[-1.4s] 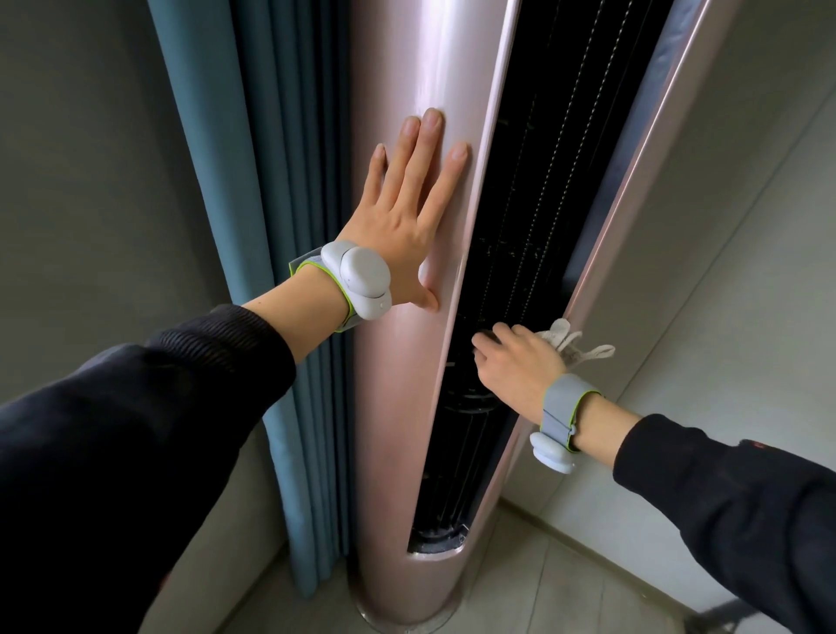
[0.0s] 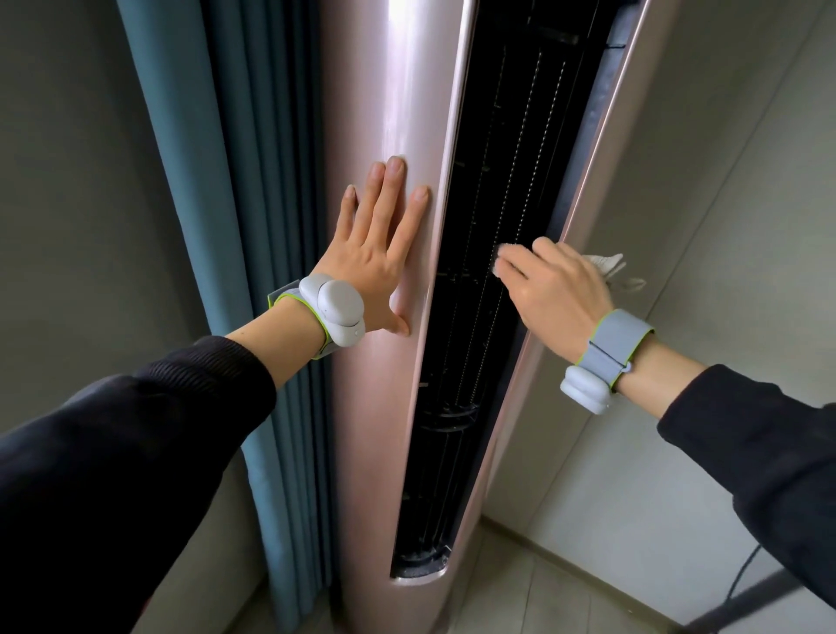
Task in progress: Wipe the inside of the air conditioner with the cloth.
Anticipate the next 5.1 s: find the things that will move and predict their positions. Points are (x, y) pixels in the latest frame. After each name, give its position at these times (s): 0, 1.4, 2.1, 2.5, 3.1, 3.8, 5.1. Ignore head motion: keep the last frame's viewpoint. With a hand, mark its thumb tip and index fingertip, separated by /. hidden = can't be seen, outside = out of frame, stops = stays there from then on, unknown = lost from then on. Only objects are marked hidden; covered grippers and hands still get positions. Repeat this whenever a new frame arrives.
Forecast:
light grey cloth: (590, 268) (581, 295) (583, 283) (578, 289) (562, 299) (552, 314) (539, 350)
right hand: (524, 266)/(517, 276) (534, 315)/(531, 334) (522, 289)/(520, 309) (521, 300)/(519, 317) (517, 315)/(508, 321) (515, 339)/(502, 344) (489, 365)/(479, 371)

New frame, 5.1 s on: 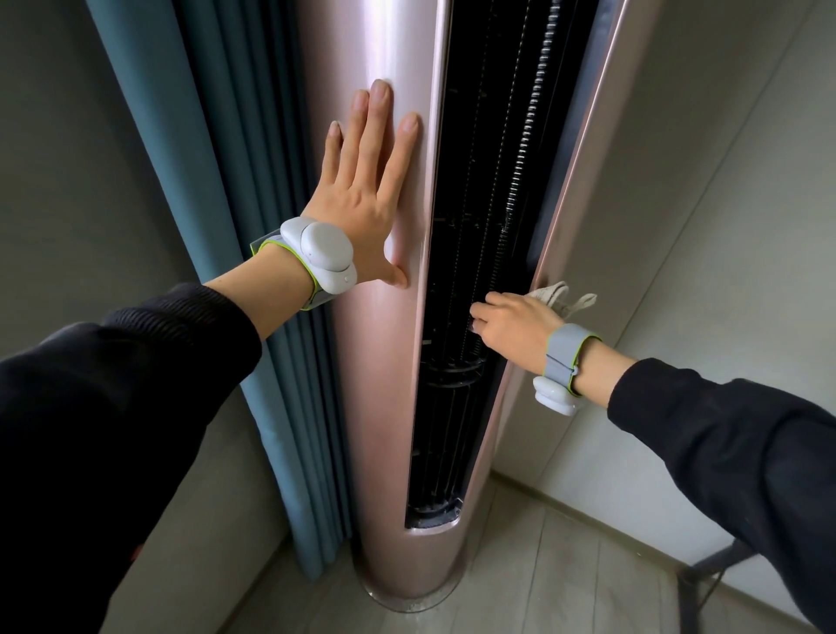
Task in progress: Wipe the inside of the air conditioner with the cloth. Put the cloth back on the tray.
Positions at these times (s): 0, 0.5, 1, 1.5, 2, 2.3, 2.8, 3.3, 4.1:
light grey cloth: (546, 299) (546, 300) (548, 296) (587, 247) (515, 196) (510, 213) (542, 247) (750, 330) outside
left hand: (411, 289)/(405, 116) (415, 288)/(404, 115) (410, 286)/(402, 116) (399, 288)/(401, 112) (479, 147)/(463, 155) (460, 170)/(472, 159) (491, 192)/(492, 182) (706, 278)/(701, 268) outside
right hand: (494, 317)/(484, 324) (492, 322)/(483, 331) (495, 318)/(484, 325) (511, 258)/(496, 256) (469, 213)/(492, 108) (522, 233)/(496, 144) (607, 196)/(581, 198) (814, 299)/(799, 273) outside

